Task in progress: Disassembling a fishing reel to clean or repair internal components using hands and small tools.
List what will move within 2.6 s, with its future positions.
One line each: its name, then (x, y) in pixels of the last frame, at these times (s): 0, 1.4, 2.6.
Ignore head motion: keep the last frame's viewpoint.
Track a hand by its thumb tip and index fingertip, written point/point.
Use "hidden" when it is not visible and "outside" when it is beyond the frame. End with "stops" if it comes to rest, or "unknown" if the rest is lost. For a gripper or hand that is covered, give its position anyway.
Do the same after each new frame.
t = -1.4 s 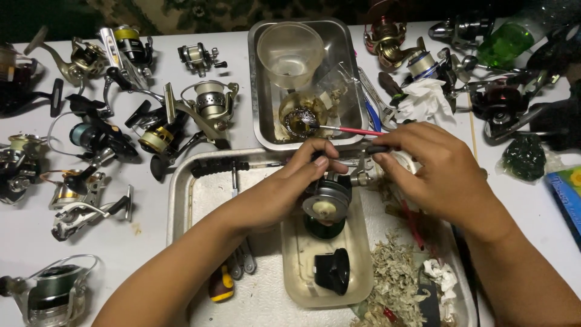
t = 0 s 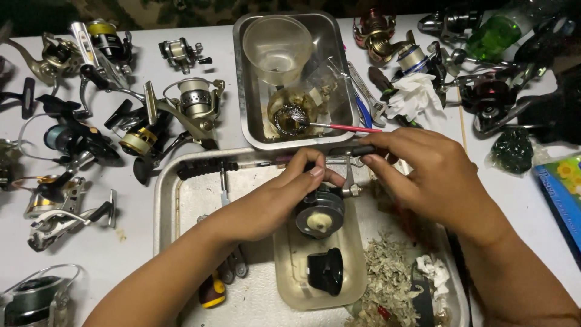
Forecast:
silver and black fishing reel with cream cap: (320, 207) (324, 166) (321, 176)
left hand: (321, 167)/(324, 175) (333, 183)/(317, 150) (334, 205)/(332, 162)
right hand: (367, 162)/(362, 144) (337, 201)/(347, 150) (348, 189)/(349, 163)

